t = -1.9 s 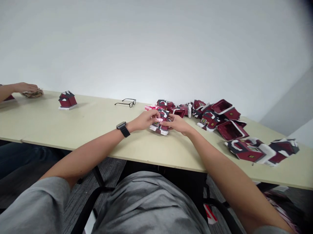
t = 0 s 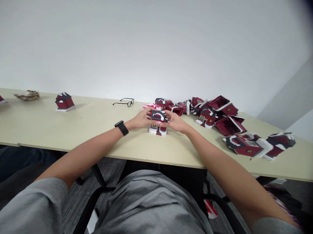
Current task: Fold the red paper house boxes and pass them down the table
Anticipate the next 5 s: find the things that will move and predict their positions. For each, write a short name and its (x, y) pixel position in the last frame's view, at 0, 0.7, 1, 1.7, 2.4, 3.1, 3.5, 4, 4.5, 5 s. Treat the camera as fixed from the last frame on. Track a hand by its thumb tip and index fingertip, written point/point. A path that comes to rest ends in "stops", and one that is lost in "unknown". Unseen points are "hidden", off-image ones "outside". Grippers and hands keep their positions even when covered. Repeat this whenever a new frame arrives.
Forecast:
red paper house: (158, 122) (158, 124) (155, 124) (67, 108) (25, 106) (25, 106) (25, 106) hidden hidden hidden
red paper house: (224, 106) (224, 106) (224, 106) (224, 106) (224, 106) (224, 106) (224, 106) (219, 106) (208, 100) (165, 112)
red and white striped paper awning: hidden hidden hidden hidden hidden hidden hidden hidden (152, 111) (160, 113)
left hand: (160, 123)/(158, 113) (159, 125)/(160, 117) (159, 119)/(161, 109) (67, 107)/(71, 101) (153, 111)/(151, 101) (147, 109)/(149, 109) (148, 109)/(149, 109) (147, 106)/(147, 107) (152, 103)/(148, 110) (160, 108)/(161, 116)
right hand: (158, 125)/(158, 115) (157, 127)/(157, 116) (155, 130)/(153, 113) (157, 118)/(156, 116) (175, 112)/(172, 111) (175, 118)/(175, 110) (189, 110)/(193, 101) (219, 106)/(222, 101) (215, 100)/(215, 97) (174, 107)/(171, 109)

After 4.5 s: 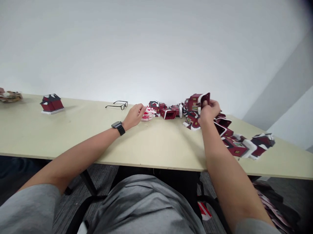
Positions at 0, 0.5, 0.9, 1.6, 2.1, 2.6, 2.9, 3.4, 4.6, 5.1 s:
red paper house: (199, 104) (159, 116) (156, 119) (157, 120) (156, 122) (156, 123) (156, 122) (155, 123) (157, 122) (158, 121)
red and white striped paper awning: (145, 114) (154, 116) (151, 120) (152, 120) (152, 120) (152, 122) (152, 122) (151, 123) (155, 122) (155, 121)
left hand: (146, 107)/(142, 113) (153, 112)/(155, 119) (154, 113)/(156, 120) (153, 118)/(152, 118) (152, 118)/(153, 116) (152, 122)/(152, 120) (152, 122)/(152, 120) (153, 123)/(150, 122) (155, 122)/(153, 123) (155, 120)/(154, 122)
right hand: (205, 104)/(206, 101) (167, 111)/(164, 112) (160, 117)/(158, 111) (157, 124)/(158, 110) (161, 126)/(159, 114) (160, 129)/(157, 109) (160, 130)/(156, 109) (160, 130)/(156, 111) (163, 130)/(158, 109) (164, 127)/(159, 116)

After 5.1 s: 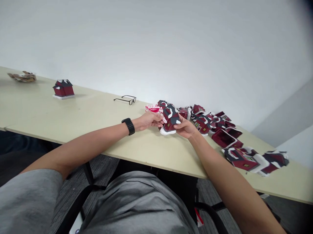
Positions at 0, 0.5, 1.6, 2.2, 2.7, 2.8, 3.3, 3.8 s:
red paper house: (170, 120) (169, 121) (173, 117) (173, 119) (170, 121) (170, 121) (167, 123) (164, 126)
left hand: (164, 119)/(163, 121) (164, 118)/(162, 120) (164, 116)/(161, 120) (165, 118)/(162, 122) (165, 117)/(163, 123) (167, 117)/(162, 124) (165, 122)/(154, 127) (165, 124)/(166, 119)
right hand: (173, 127)/(168, 115) (172, 128)/(168, 116) (179, 125)/(172, 114) (177, 128)/(171, 116) (173, 129)/(168, 110) (172, 128)/(167, 116) (169, 127)/(166, 116) (164, 125)/(163, 115)

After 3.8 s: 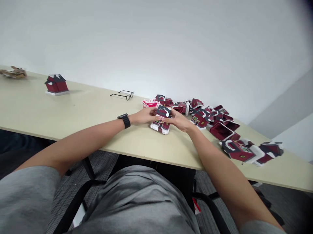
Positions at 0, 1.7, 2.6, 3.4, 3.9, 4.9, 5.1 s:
red paper house: (162, 120) (39, 91) hidden hidden hidden hidden hidden
red paper house: (268, 152) (268, 152) (268, 152) (267, 153) (203, 135) (198, 135) (197, 139)
red paper house: (238, 151) (238, 151) (238, 151) (238, 151) (180, 127) (177, 118) (177, 118)
red paper house: (200, 118) (200, 118) (200, 118) (200, 118) (205, 116) (187, 114) (187, 114)
left hand: (163, 119)/(164, 114) (58, 82)/(49, 72) (144, 108)/(144, 102) (176, 115)/(178, 111) (198, 148)/(209, 137) (195, 141)/(207, 132) (196, 144)/(210, 137)
right hand: (161, 120)/(161, 109) (153, 120)/(155, 105) (167, 111)/(165, 101) (274, 140)/(262, 139) (234, 112)/(245, 108) (209, 106)/(210, 110) (198, 108)/(198, 106)

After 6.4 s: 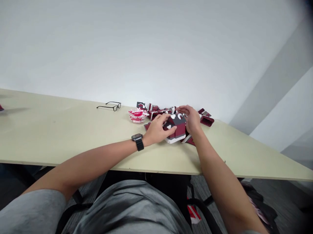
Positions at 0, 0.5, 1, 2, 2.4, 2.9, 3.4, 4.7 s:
red paper house: (175, 128) (170, 112) (178, 110) (169, 113) (170, 113) (173, 113) (172, 114) (161, 125)
red and white striped paper awning: hidden hidden hidden (161, 111) (162, 111) (165, 110) (163, 109) (153, 120)
left hand: (175, 126)/(172, 116) (166, 113)/(166, 100) (131, 111)/(130, 113) (164, 112)/(161, 112) (163, 110)/(163, 111) (165, 113)/(167, 110) (163, 111)/(165, 108) (158, 99)/(161, 113)
right hand: (184, 106)/(179, 109) (160, 118)/(177, 103) (173, 111)/(179, 105) (173, 114)/(166, 113) (177, 112)/(166, 110) (180, 110)/(169, 108) (179, 111)/(168, 109) (163, 120)/(154, 123)

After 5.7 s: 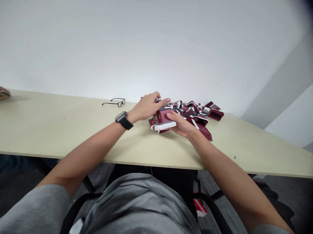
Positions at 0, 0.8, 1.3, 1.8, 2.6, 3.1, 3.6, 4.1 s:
red paper house: (162, 117) (61, 113) (9, 102) stops
red paper house: (161, 125) (161, 125) (161, 125) (163, 125) (169, 117) (169, 117) (168, 116) (164, 119)
red and white striped paper awning: hidden hidden hidden hidden (142, 108) (142, 108) (155, 107) (163, 111)
left hand: (170, 99)/(161, 104) (66, 109)/(64, 98) (142, 116)/(143, 111) (161, 129)/(160, 114) (144, 109)/(143, 110) (141, 109)/(140, 111) (157, 109)/(156, 108) (162, 114)/(165, 111)
right hand: (164, 115)/(159, 115) (163, 123)/(152, 119) (169, 112)/(167, 113) (169, 112)/(167, 110) (165, 114)/(168, 109) (165, 114)/(167, 110) (165, 113)/(167, 110) (163, 113)/(163, 112)

